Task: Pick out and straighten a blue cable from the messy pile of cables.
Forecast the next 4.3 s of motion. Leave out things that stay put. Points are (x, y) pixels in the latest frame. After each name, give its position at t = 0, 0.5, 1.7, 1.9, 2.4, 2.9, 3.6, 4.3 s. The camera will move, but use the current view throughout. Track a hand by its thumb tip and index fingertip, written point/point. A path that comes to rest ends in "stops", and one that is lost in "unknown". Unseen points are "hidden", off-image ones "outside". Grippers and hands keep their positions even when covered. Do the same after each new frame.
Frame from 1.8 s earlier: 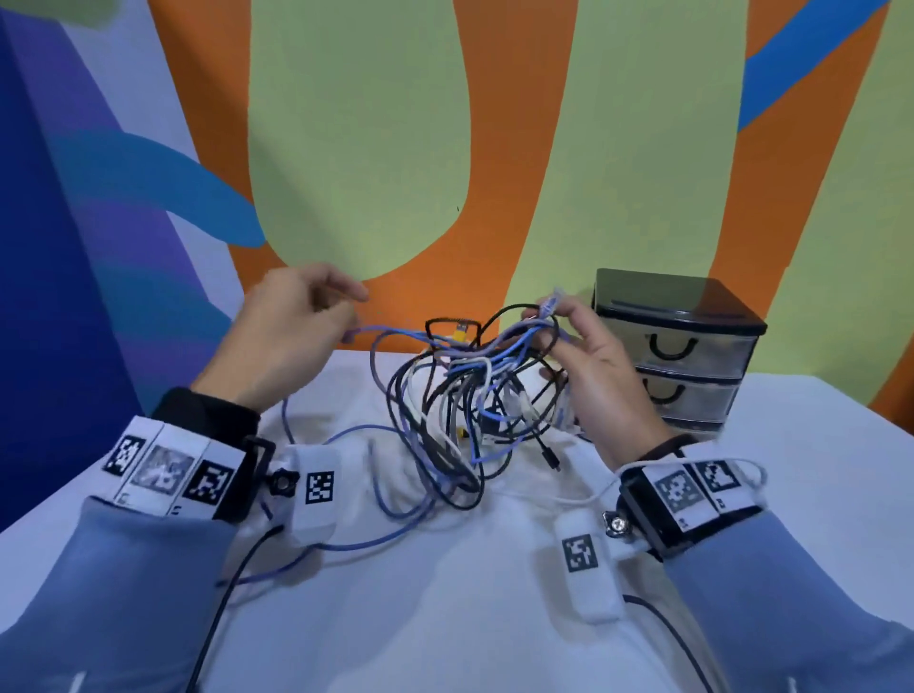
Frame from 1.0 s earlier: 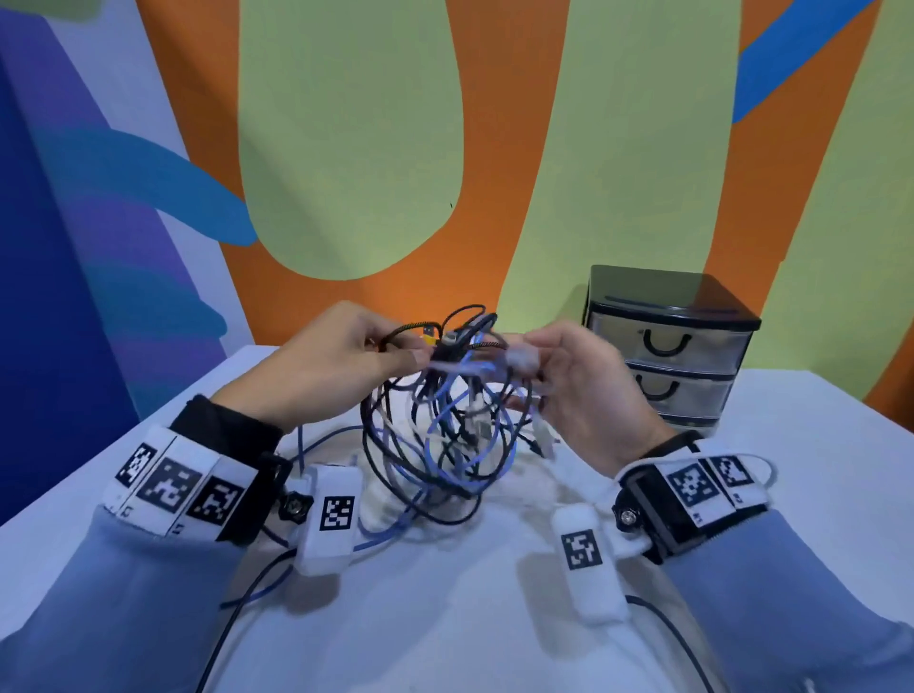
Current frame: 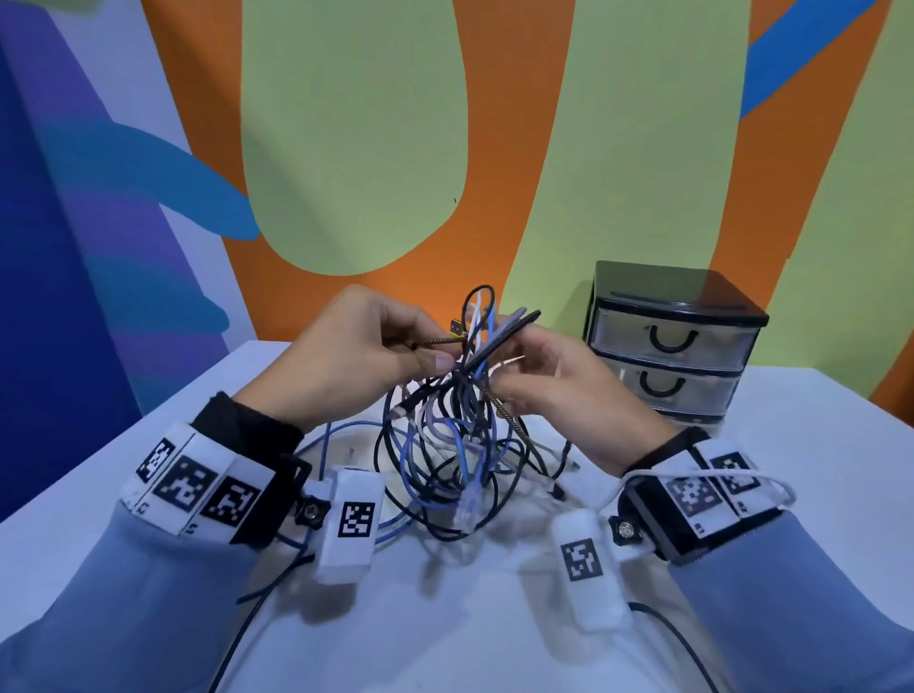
blue ethernet cable: (446, 464) (446, 449) (440, 339) (394, 362) (410, 294) (384, 229) (489, 317) (362, 234)
tangled pile of cables: (460, 426) (463, 425) (452, 448) (443, 453) (508, 422) (492, 427) (504, 432) (514, 410)
left hand: (452, 362)/(454, 358) (459, 338)/(501, 263) (424, 245)/(420, 196) (390, 213)/(391, 186) (390, 249)/(418, 238) (259, 131)/(288, 185) (495, 327)/(493, 314) (212, 163)/(239, 201)
right hand: (489, 385)/(472, 356) (479, 385)/(469, 371) (453, 347)/(448, 295) (425, 379)/(422, 380) (522, 289)/(502, 271) (504, 342)/(494, 347) (500, 318)/(515, 300) (509, 335)/(495, 333)

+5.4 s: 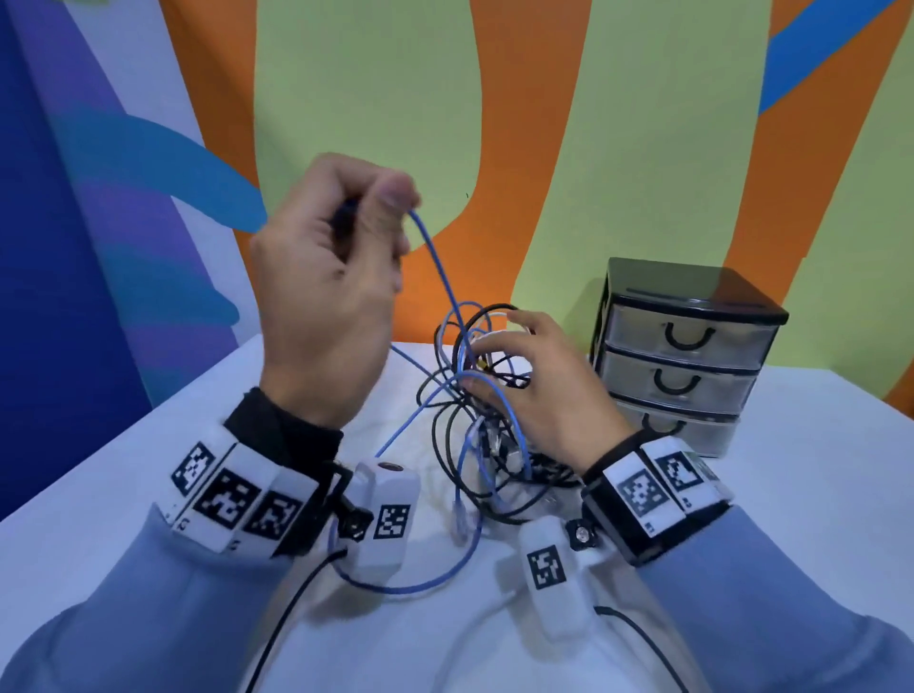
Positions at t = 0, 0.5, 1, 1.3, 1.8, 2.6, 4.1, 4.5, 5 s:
blue ethernet cable: (436, 272) (471, 212) (277, 339) (370, 365) (422, 425) (351, 314) (335, 345) (313, 341) (292, 326)
tangled pile of cables: (497, 429) (518, 438) (533, 451) (531, 455) (553, 458) (536, 423) (526, 433) (536, 435) (519, 443)
left hand: (391, 177)/(403, 210) (386, 260)/(432, 213) (186, 126)/(224, 172) (347, 264)/(335, 304) (431, 371)/(431, 321) (268, 244)/(287, 248) (251, 130)/(277, 178) (152, 138)/(190, 180) (140, 121)/(179, 168)
right hand: (461, 380)/(464, 362) (556, 270)/(547, 288) (541, 320)/(511, 323) (452, 401)/(454, 377) (506, 398)/(527, 386) (541, 332)/(526, 316) (521, 351)/(519, 273) (585, 350)/(542, 358) (496, 301)/(484, 263)

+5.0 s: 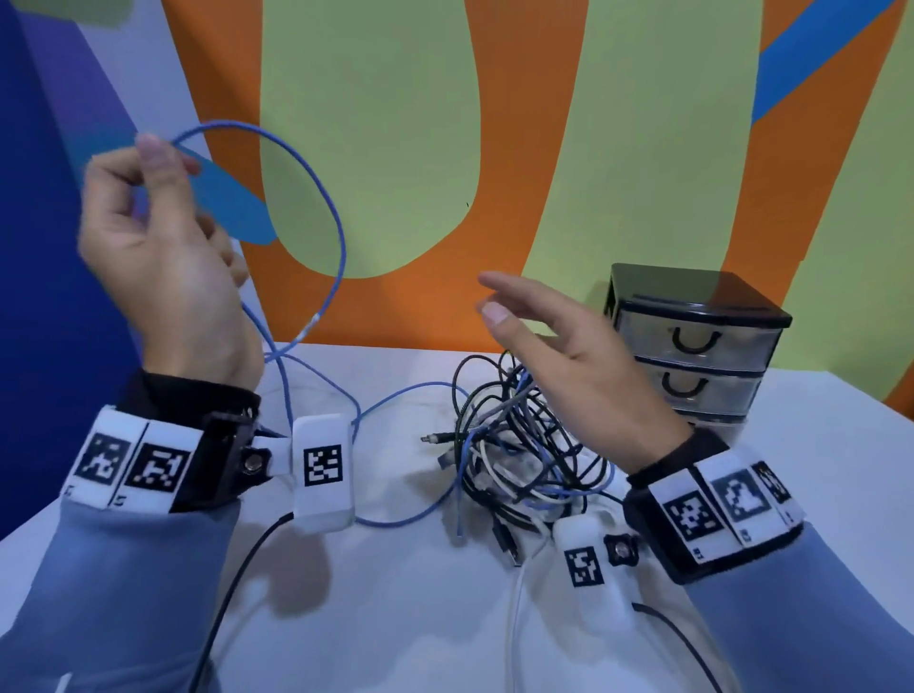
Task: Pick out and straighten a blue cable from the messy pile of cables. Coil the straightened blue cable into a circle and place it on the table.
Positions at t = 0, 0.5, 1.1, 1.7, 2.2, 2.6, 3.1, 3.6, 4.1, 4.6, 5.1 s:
blue ethernet cable: (300, 336) (454, 249) (450, 221) (510, 359) (447, 299) (446, 283) (561, 319) (506, 334) (454, 312) (561, 319) (487, 329)
left hand: (157, 145)/(192, 187) (413, 239)/(416, 245) (410, 232)/(417, 252) (525, 381)/(514, 385) (432, 274)/(411, 281) (429, 235)/(409, 272) (525, 390)/(541, 346) (446, 306)/(457, 299) (378, 211)/(371, 221) (525, 398)/(541, 380) (444, 291)/(416, 296)
right hand: (496, 310)/(484, 273) (526, 266)/(515, 312) (529, 241)/(458, 254) (564, 228)/(560, 193) (502, 291)/(481, 271) (470, 309)/(453, 346) (612, 235)/(588, 211) (519, 290)/(502, 258) (473, 310)/(490, 359) (596, 255)/(580, 233) (482, 323)/(466, 359)

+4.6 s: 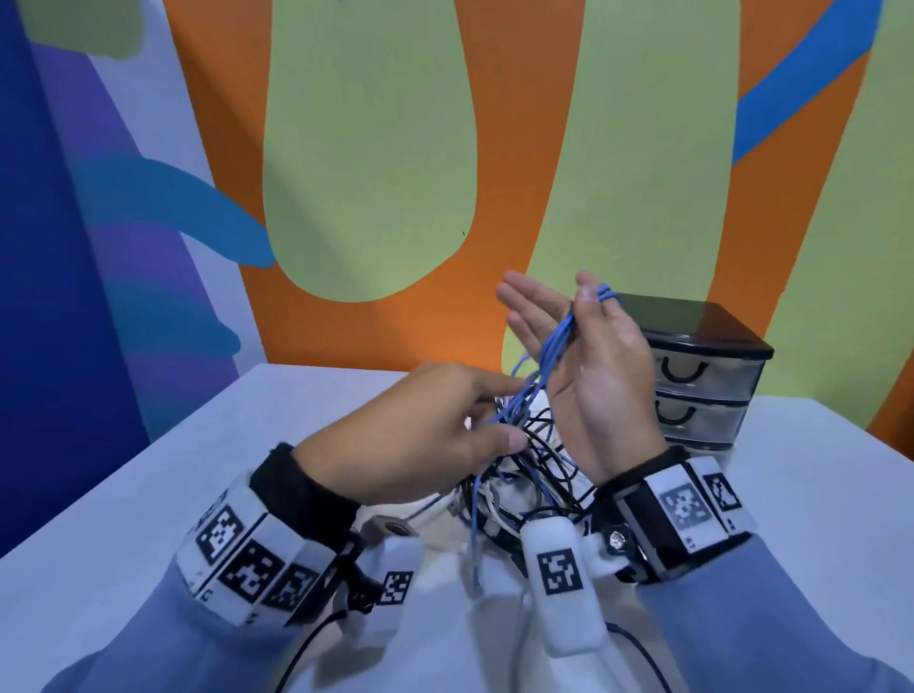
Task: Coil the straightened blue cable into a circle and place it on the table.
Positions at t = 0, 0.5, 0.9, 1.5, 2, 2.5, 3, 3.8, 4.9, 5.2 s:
blue ethernet cable: (554, 350) (483, 360) (490, 364) (602, 320) (577, 325) (567, 329) (503, 356) (489, 374) (500, 364) (497, 360)
left hand: (520, 427)/(534, 409) (442, 323)/(415, 327) (407, 289)/(419, 275) (509, 398)/(510, 440) (409, 323)/(413, 361) (497, 400)/(473, 423) (428, 328)/(456, 327) (453, 339)/(479, 322) (452, 340)/(476, 364) (498, 379)/(481, 356)
right hand: (587, 290)/(571, 267) (478, 353)/(462, 387) (510, 306)/(567, 359) (667, 265)/(651, 284) (630, 267)/(634, 295) (609, 266)/(588, 291) (498, 332)/(506, 379) (505, 289)/(499, 366) (546, 301)/(556, 354) (549, 297)/(517, 361)

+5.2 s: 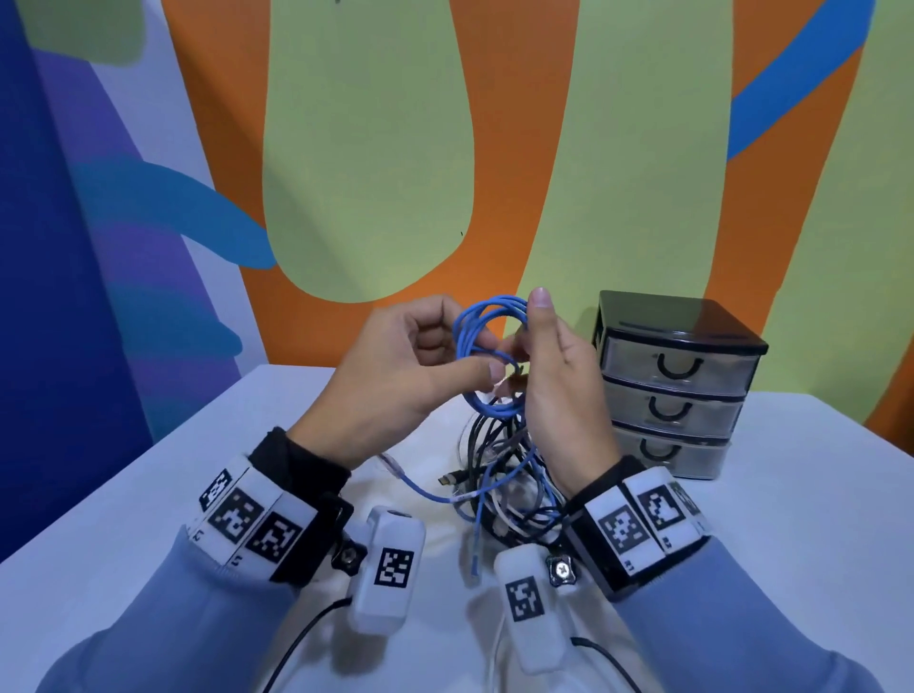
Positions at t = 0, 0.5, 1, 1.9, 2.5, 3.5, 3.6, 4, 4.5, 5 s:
blue ethernet cable: (494, 357) (487, 356) (530, 338) (537, 325) (528, 323) (506, 334) (504, 336) (524, 346) (549, 327) (540, 326)
left hand: (495, 376)/(478, 354) (497, 352)/(491, 350) (442, 290)/(460, 294) (467, 355)/(464, 359) (512, 386)/(514, 376) (509, 361)/(493, 337) (503, 360)/(494, 338) (517, 387)/(524, 379) (510, 333)/(470, 322) (467, 335)/(478, 349)
right hand: (544, 295)/(513, 359) (533, 291)/(524, 363) (586, 302)/(567, 342) (597, 268)/(594, 326) (588, 272)/(578, 333) (570, 290)/(534, 338) (571, 291)/(532, 345) (572, 303)/(554, 342) (608, 297)/(595, 325) (593, 278)/(591, 329)

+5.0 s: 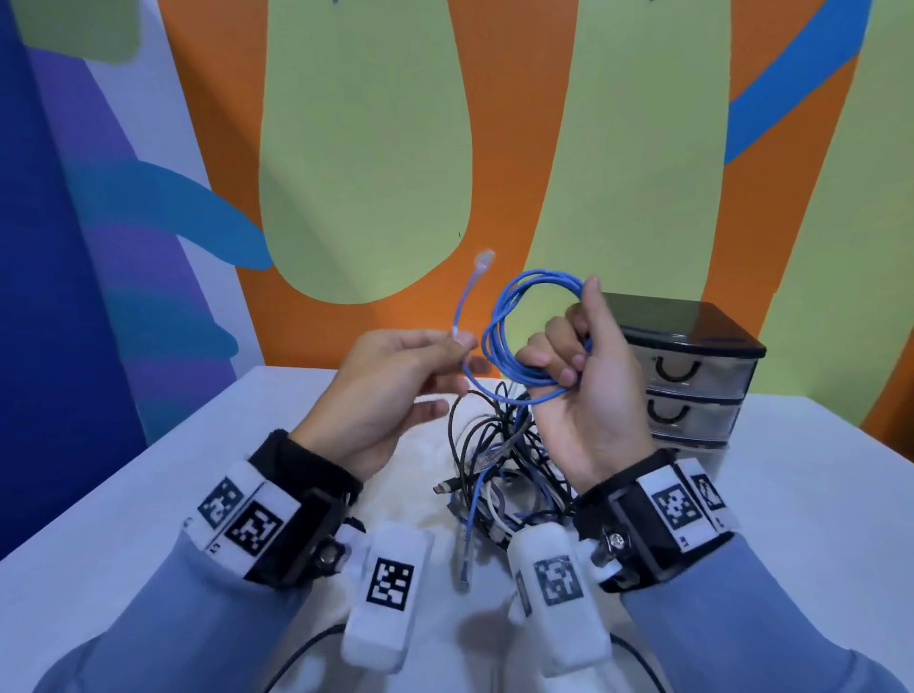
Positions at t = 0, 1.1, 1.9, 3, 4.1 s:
blue ethernet cable: (538, 329) (509, 364) (515, 358) (505, 376) (484, 367)
left hand: (466, 338)/(476, 351) (488, 353)/(492, 300) (431, 284)/(433, 293) (465, 360)/(489, 349) (461, 337)/(447, 334)
right hand: (592, 281)/(590, 332) (537, 325)/(515, 313) (572, 305)/(565, 355) (532, 299)/(542, 356) (516, 308)/(508, 331)

